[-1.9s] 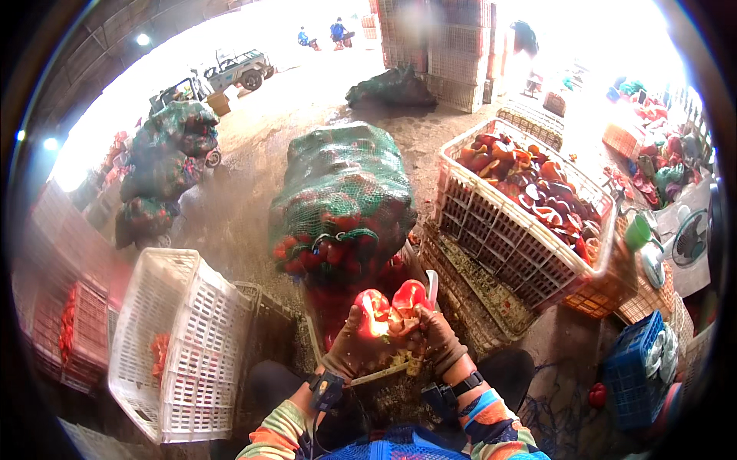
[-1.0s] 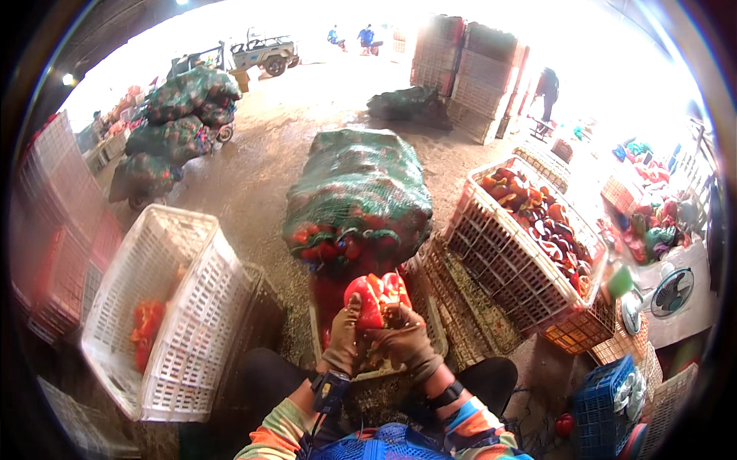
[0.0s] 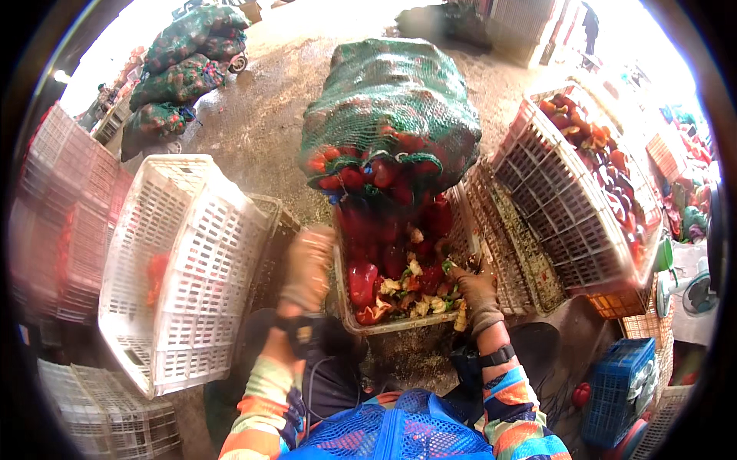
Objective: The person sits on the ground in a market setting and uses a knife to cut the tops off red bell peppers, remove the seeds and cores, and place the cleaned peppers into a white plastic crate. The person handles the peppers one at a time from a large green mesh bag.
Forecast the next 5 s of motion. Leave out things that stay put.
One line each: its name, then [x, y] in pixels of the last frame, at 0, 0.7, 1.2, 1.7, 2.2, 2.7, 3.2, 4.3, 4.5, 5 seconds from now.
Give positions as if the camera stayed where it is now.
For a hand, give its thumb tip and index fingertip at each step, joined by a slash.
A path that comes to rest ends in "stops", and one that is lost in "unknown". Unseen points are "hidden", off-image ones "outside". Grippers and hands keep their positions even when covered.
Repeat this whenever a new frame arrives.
curved knife with yellow handle: [462, 301] [479, 287] [470, 291] [478, 282] [468, 296] [464, 293] [466, 275] [483, 276] [454, 294] [442, 310]
red bell pepper: [362, 283] [362, 283] [362, 283] [362, 283] [362, 283] [362, 283] [375, 278] [410, 257] stops
small red pepper scrap: [370, 314] hidden hidden hidden [375, 274] hidden hidden hidden hidden hidden
left hand: [341, 243]/[334, 237] [386, 315]/[394, 304] [375, 314]/[383, 306] [362, 307]/[372, 301] [380, 285]/[384, 266] [347, 250]/[332, 227] [374, 290]/[371, 267] [385, 229]/[383, 216] [390, 220]/[384, 209] [386, 221]/[385, 212]
right hand: [456, 267]/[470, 256] [462, 277]/[466, 273] [454, 279]/[454, 277] [465, 268]/[459, 269] [465, 267]/[460, 264] [463, 265]/[457, 265] [450, 271]/[441, 277] [454, 289]/[448, 279] [437, 315]/[438, 306] [433, 327]/[444, 318]

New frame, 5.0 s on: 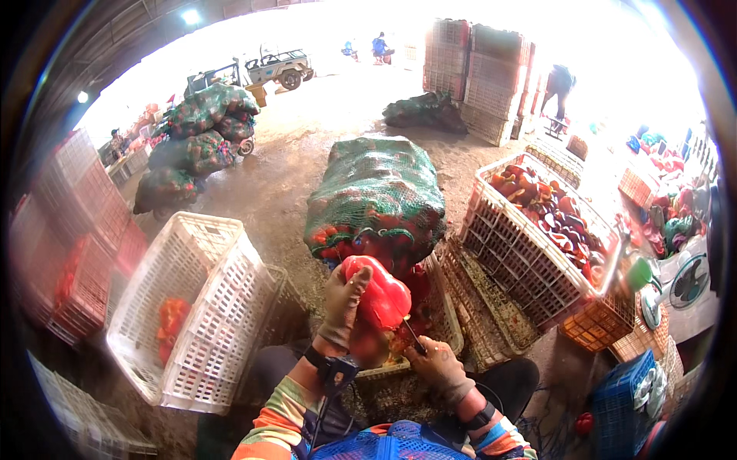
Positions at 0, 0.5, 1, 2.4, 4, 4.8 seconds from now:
curved knife with yellow handle: [413, 338] [459, 322] hidden [434, 328] [438, 323] [441, 331]
red bell pepper: [379, 293] [384, 291] [406, 331] [408, 309] [412, 328] [408, 339]
left hand: [364, 268]/[364, 265] [379, 269]/[379, 266] [418, 326]/[398, 317] [399, 294]/[404, 297] [402, 306]/[410, 314] [396, 318]/[408, 325]
right hand: [407, 350]/[416, 346] [435, 345]/[441, 326] [413, 342]/[417, 330] [412, 332]/[412, 330] [410, 350]/[411, 327] [421, 356]/[417, 331]

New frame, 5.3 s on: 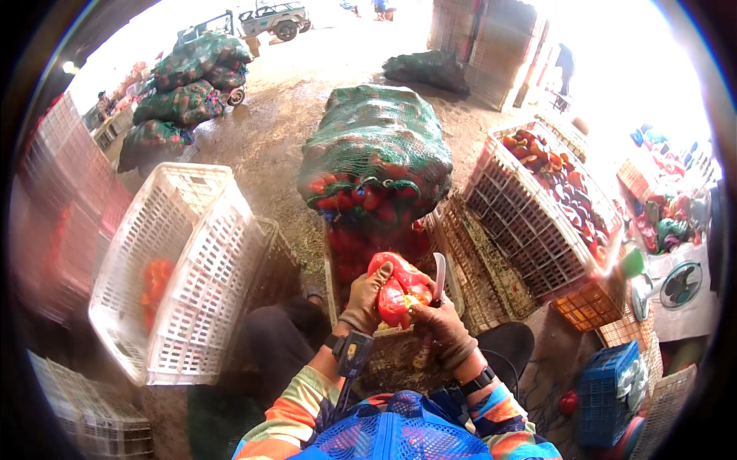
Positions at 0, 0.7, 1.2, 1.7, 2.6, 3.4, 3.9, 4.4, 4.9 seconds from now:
curved knife with yellow handle: [439, 290] [496, 268] [459, 287] [450, 288] [455, 271] [437, 282] [411, 301] [432, 310] [451, 318]
red bell pepper: [397, 289] [233, 225] hidden hidden hidden hidden hidden hidden hidden
red bell pepper: hidden [355, 310] [368, 312] [364, 313] [422, 297] [407, 270] [390, 204] [451, 278] [426, 271]
left hand: [382, 264]/[396, 270] [200, 227]/[218, 214] [371, 303]/[361, 303] [367, 321]/[359, 313] [419, 312]/[417, 273] [408, 272]/[400, 251] [353, 202]/[362, 197] [416, 255]/[424, 257] [386, 252]/[408, 256]
right hand: [414, 307]/[413, 280] [460, 266]/[465, 254] [449, 269]/[444, 267] [441, 281]/[433, 279] [429, 296]/[437, 271] [425, 304]/[426, 296] [409, 326]/[406, 320] [440, 291]/[438, 265] [459, 272]/[450, 271]

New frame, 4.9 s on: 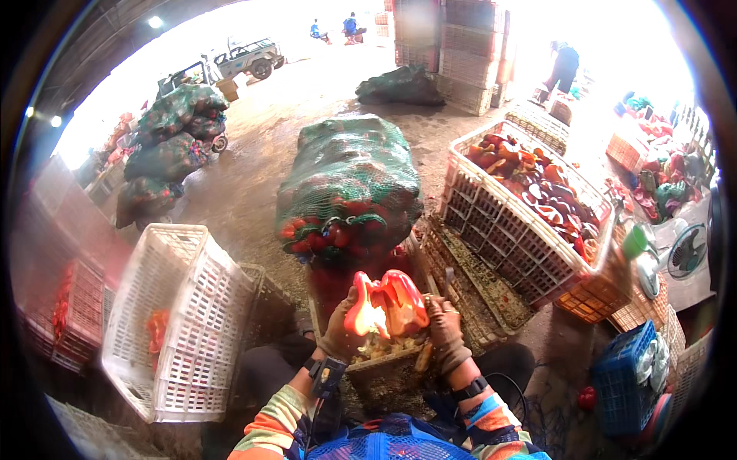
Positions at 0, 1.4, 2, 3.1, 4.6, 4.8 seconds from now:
curved knife with yellow handle: [428, 343] [380, 317] [397, 281] [276, 289] [469, 262] [459, 291]
red bell pepper: [386, 305] [357, 301] [365, 328] [222, 347] hidden hidden
left hand: [352, 288]/[375, 290] [338, 287]/[351, 289] [345, 308]/[358, 309] [170, 341]/[182, 329] [334, 275]/[336, 278] [377, 311]/[373, 313]
right hand: [429, 297]/[423, 296] [385, 323]/[378, 302] [387, 321]/[377, 274] [252, 319]/[254, 305] [488, 228]/[472, 235] [460, 272]/[449, 277]

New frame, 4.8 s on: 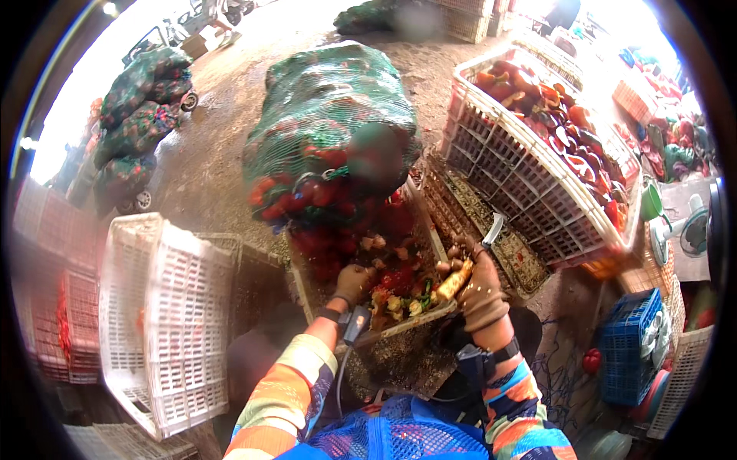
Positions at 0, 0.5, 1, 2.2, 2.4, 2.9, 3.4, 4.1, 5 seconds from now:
curved knife with yellow handle: [472, 259] [474, 250] [445, 235] [384, 309] [385, 334] [424, 270] [397, 258] [367, 245] [379, 244]
red bell pepper: hidden hidden [409, 259] [337, 307] [298, 276] [381, 291] [403, 303] [370, 273] [328, 272]
left hand: [374, 271]/[369, 273] [409, 283]/[396, 259] [400, 238]/[412, 239] [363, 321]/[326, 264] [277, 276]/[288, 237] [388, 301]/[373, 272] [366, 298]/[390, 285] [355, 260]/[360, 258] [287, 261]/[312, 243]
right hand: [473, 235]/[460, 240] [469, 239]/[453, 243] [432, 261]/[431, 236] [382, 349]/[392, 328] [391, 364]/[397, 345] [386, 316]/[397, 274] [449, 308]/[417, 301] [353, 303]/[360, 277] [372, 301]/[381, 279]

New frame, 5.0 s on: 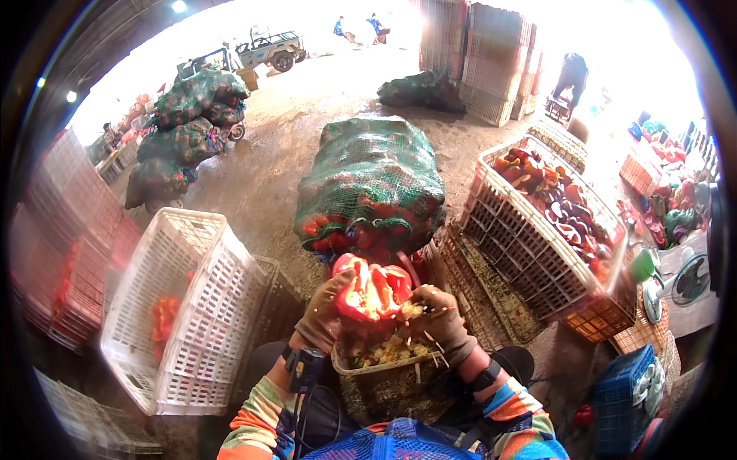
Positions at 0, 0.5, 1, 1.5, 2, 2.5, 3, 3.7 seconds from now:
curved knife with yellow handle: [412, 276] [436, 287] [457, 297] [462, 309] [460, 306] [457, 301] [453, 309] [448, 328]
red bell pepper: [372, 290] [355, 292] [166, 274] hidden hidden hidden hidden hidden
dark red-green bell pepper: hidden hidden hidden hidden [385, 322] [421, 293] [422, 317] [403, 310]
left hand: [348, 272]/[364, 265] [319, 273]/[335, 264] [184, 261]/[161, 255] [384, 314]/[378, 319] [382, 321]/[377, 320] [414, 304]/[402, 276] [412, 327]/[417, 297] [412, 333]/[388, 279]
right hand: [400, 320]/[410, 303] [394, 314]/[394, 303] [437, 299]/[438, 297] [457, 302]/[452, 304] [449, 306]/[445, 307] [449, 309]/[436, 302] [447, 306]/[434, 313] [435, 322]/[426, 330]

